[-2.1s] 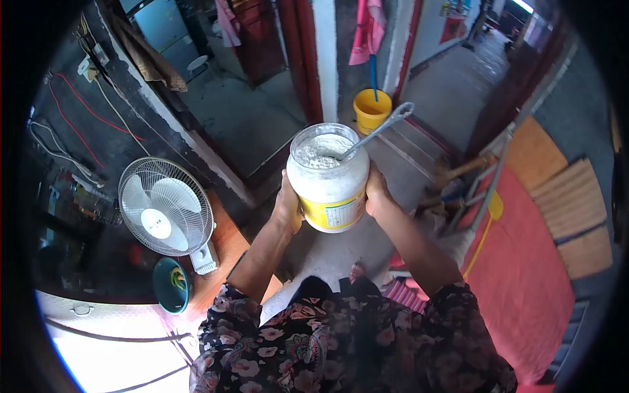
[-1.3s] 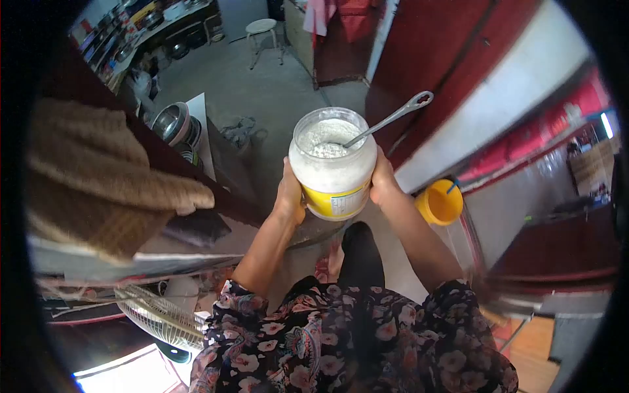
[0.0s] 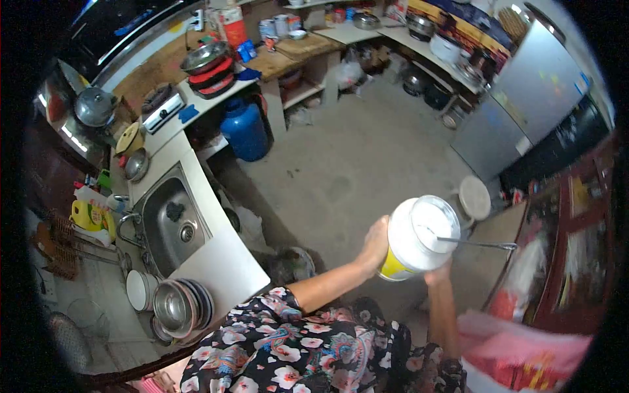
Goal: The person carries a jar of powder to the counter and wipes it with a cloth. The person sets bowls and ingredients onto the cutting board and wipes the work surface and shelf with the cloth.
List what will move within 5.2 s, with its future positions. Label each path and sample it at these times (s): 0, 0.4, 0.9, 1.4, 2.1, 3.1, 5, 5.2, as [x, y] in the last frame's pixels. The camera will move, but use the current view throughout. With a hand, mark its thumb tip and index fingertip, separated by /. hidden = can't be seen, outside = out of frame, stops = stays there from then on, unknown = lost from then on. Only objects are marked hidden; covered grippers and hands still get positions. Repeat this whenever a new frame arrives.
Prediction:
plastic jar of white powder with yellow label and spoon: [417, 238] [381, 128] [321, 71] [303, 44] [299, 38] stops
dark blue cloth: [249, 74] [249, 74] [249, 74] [249, 74] [249, 74] [262, 65] [272, 54] [283, 48]
left hand: [386, 220]/[393, 226] [349, 120]/[358, 124] [300, 68]/[307, 73] [284, 44]/[289, 48] [284, 34]/[288, 37] [256, 49]/[259, 54] [268, 33]/[265, 35] [277, 31]/[270, 33]
right hand: [445, 242]/[435, 230] [400, 123]/[392, 126] [336, 67]/[330, 74] [313, 42]/[309, 47] [309, 39]/[304, 44] [265, 55]/[265, 57] [240, 31]/[239, 38] [240, 38]/[242, 39]

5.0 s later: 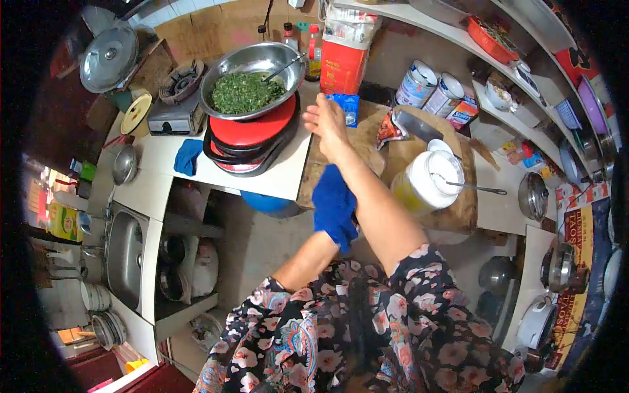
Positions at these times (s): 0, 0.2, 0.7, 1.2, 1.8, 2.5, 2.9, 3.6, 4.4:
dark blue cloth: [334, 206] [355, 224] [306, 173] [322, 197] [385, 179] [396, 202] [400, 204] [404, 166] [382, 201]
left hand: [353, 180]/[349, 167] [369, 198]/[356, 185] [321, 155]/[315, 153] [353, 193]/[349, 185] [407, 179]/[402, 159] [416, 202]/[414, 188] [416, 190]/[410, 177] [421, 163]/[426, 154] [398, 189]/[390, 177]
right hand: [321, 94]/[316, 103] [315, 108]/[321, 109] [304, 165]/[305, 165] [348, 176]/[344, 186] [461, 207]/[459, 203] [453, 177]/[447, 171] [450, 178]/[446, 169] [455, 185]/[449, 178] [451, 178]/[447, 172]

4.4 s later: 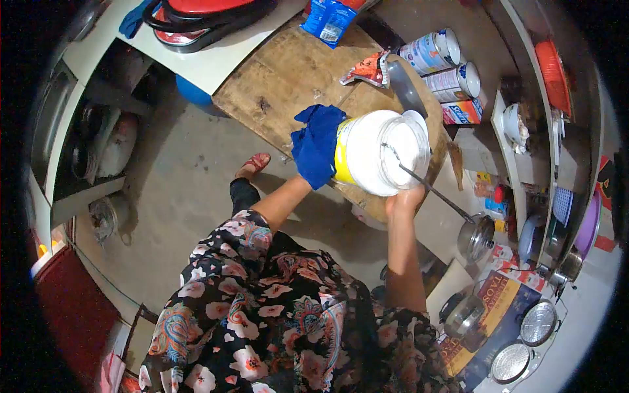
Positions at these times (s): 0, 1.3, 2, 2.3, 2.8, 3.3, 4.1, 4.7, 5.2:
plastic jar of white powder with yellow label and spoon: [379, 152] [387, 129] [373, 130] [373, 130] [373, 130] [373, 123] [368, 118] [362, 121] [365, 132]
dark blue cloth: [316, 143] [334, 149] [342, 199] [347, 214] [386, 201] [416, 155] [405, 174] [420, 153] [367, 74]
left hand: [338, 138]/[337, 119] [368, 167]/[371, 155] [364, 203]/[367, 189] [341, 235]/[340, 227] [397, 86]/[395, 79] [390, 113]/[400, 103] [387, 104]/[398, 98] [394, 104]/[394, 79] [396, 105]/[378, 50]
right hand: [413, 165]/[411, 155] [408, 160]/[404, 148] [405, 181]/[394, 172] [340, 216]/[335, 203] [378, 203]/[386, 189] [413, 161]/[408, 156] [385, 164]/[400, 167] [411, 168]/[414, 149] [382, 88]/[368, 84]

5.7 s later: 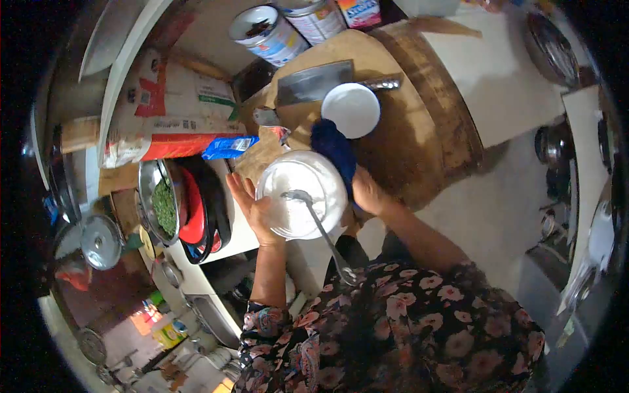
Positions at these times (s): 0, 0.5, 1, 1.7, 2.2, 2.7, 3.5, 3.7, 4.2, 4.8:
plastic jar of white powder with yellow label and spoon: [303, 194] [290, 189] [300, 183] [316, 175] [308, 180] [310, 178] [316, 185] [326, 177] [324, 182] [344, 184]
dark blue cloth: [334, 152] [352, 160] [364, 175] [375, 148] [374, 149] [381, 189] [383, 173] [372, 135] [379, 187] [385, 195]
left hand: [263, 200]/[230, 175] [268, 204]/[269, 170] [266, 201]/[275, 172] [261, 157]/[282, 142] [292, 179]/[301, 154] [292, 191]/[303, 169] [307, 228]/[308, 212] [289, 210]/[299, 199] [316, 201]/[304, 161] [337, 217]/[301, 176]
right hand: [345, 169]/[329, 155] [334, 183]/[326, 162] [342, 209]/[344, 190] [374, 173]/[371, 154] [350, 178]/[353, 159] [354, 217]/[358, 191] [369, 199]/[370, 184] [370, 161]/[367, 152] [355, 208]/[366, 192] [350, 214]/[368, 194]

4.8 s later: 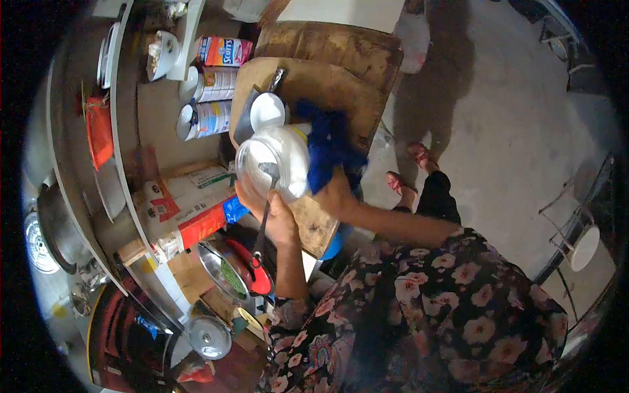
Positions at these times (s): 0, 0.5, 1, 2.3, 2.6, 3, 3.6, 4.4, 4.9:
plastic jar of white powder with yellow label and spoon: [276, 165] [283, 169] [285, 170] [275, 187] [277, 183] [294, 164] [299, 158] [313, 136] [303, 177]
dark blue cloth: [329, 145] [338, 127] [312, 109] [308, 247] [312, 226] [341, 207] [282, 183] [323, 199] [279, 164]
left hand: [273, 189]/[238, 182] [277, 195]/[246, 187] [281, 195]/[248, 182] [312, 245]/[310, 237] [313, 233]/[309, 222] [346, 209]/[337, 203] [274, 172]/[278, 163] [341, 192]/[323, 192] [277, 159]/[283, 150]
right hand: [312, 182]/[318, 156] [329, 155]/[326, 140] [290, 129]/[302, 132] [322, 259]/[314, 252] [267, 142]/[277, 129] [267, 136]/[279, 127] [276, 117]/[282, 112] [287, 86]/[292, 89] [270, 134]/[273, 126]

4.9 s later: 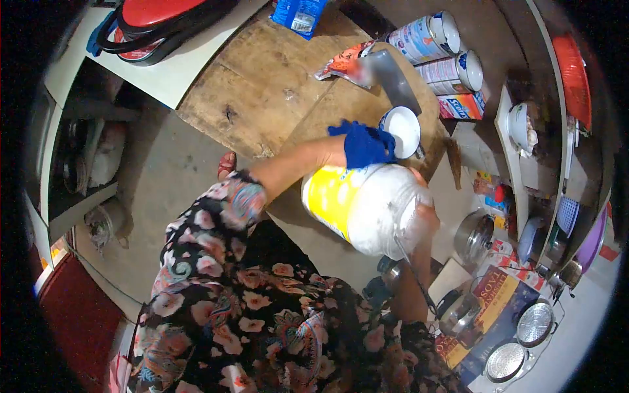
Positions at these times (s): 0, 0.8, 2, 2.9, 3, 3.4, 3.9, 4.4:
plastic jar of white powder with yellow label and spoon: [365, 206] [376, 198] [400, 217] [410, 186] stops
dark blue cloth: [366, 144] [317, 163] [326, 178] [366, 2] outside hidden hidden hidden
left hand: [380, 161]/[377, 158] [324, 159]/[349, 167] [347, 182]/[336, 181] [389, 6]/[394, 3] [413, 1]/[419, 1] [371, 28]/[373, 19] [359, 31]/[360, 20] [354, 23]/[357, 11]
right hand: [423, 208]/[409, 171] [417, 210]/[426, 206] [437, 244]/[434, 224] [471, 216]/[458, 211] [481, 218]/[466, 212] [482, 174]/[481, 161] [471, 163]/[470, 151] [457, 186]/[453, 177]

